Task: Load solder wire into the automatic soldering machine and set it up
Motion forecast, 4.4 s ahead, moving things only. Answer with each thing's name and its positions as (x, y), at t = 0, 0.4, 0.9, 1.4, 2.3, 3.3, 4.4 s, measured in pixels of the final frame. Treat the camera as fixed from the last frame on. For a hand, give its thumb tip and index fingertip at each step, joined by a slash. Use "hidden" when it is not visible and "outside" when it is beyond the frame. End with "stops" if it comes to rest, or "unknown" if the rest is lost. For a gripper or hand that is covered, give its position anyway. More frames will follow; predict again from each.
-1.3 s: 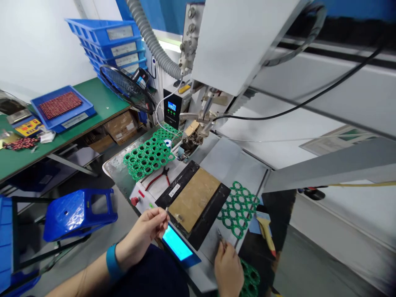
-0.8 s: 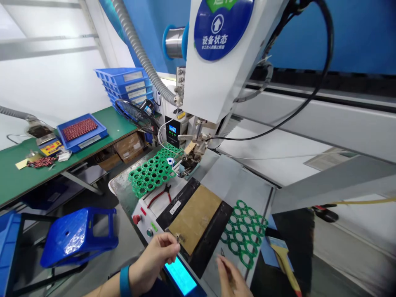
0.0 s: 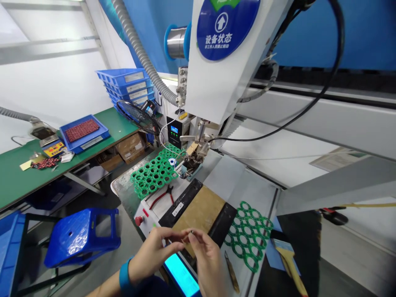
small metal solder feed nozzle: (186, 236) (182, 235) (197, 236) (194, 199) (196, 180) (196, 176) (192, 169)
left hand: (183, 241)/(184, 243) (184, 233)/(184, 236) (204, 240)/(200, 240) (193, 196)/(194, 198) (193, 178)/(193, 181) (195, 176)/(196, 177) (190, 166)/(188, 165)
right hand: (189, 234)/(184, 232) (195, 235)/(194, 230) (200, 242)/(194, 237) (195, 198)/(191, 201) (204, 179)/(202, 186) (197, 177)/(194, 179) (198, 169)/(196, 170)

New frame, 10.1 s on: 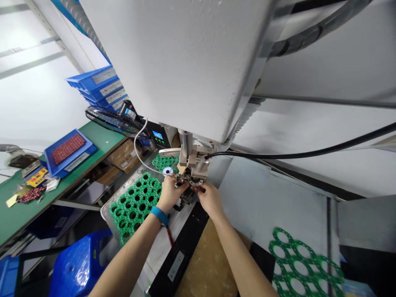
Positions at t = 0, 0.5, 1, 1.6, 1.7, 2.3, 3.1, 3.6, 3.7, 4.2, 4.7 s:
small metal solder feed nozzle: (190, 186) (190, 185) (191, 186) (190, 185) (188, 184) (182, 182) stops
right hand: (194, 188)/(191, 187) (193, 187)/(191, 187) (193, 188)/(191, 188) (197, 191)/(194, 188) (199, 194)/(196, 191) (207, 246)/(201, 243) (207, 251)/(201, 250) stops

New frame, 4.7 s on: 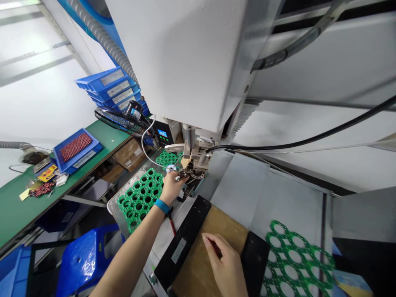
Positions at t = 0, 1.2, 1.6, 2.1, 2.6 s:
right hand: (205, 238)/(200, 236) (203, 250)/(196, 249) (202, 251)/(195, 253) stops

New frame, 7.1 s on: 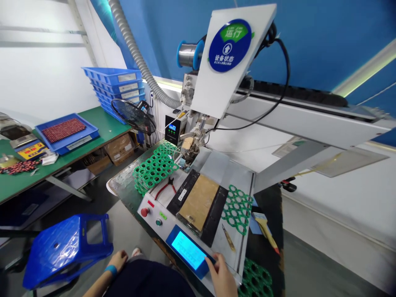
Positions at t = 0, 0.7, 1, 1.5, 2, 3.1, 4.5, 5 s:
left hand: (131, 254)/(129, 260) (186, 162)/(187, 153) (184, 154)/(183, 152) (184, 154)/(181, 157) (184, 155)/(181, 157) (185, 154)/(181, 156) (177, 277)/(174, 268) (177, 281)/(173, 269)
right hand: (207, 257)/(211, 259) (189, 162)/(187, 162) (186, 154)/(183, 153) (187, 152)/(183, 152) (185, 154)/(181, 154) (187, 151)/(182, 152) unknown

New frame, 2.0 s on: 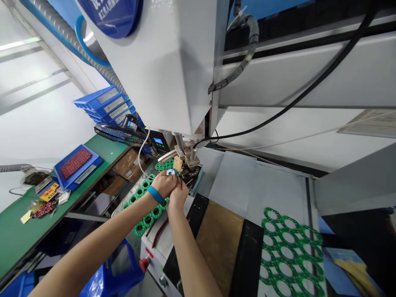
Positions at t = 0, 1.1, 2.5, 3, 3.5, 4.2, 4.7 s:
left hand: (175, 180)/(173, 183) (175, 179)/(173, 181) outside outside outside outside (152, 244)/(156, 225)

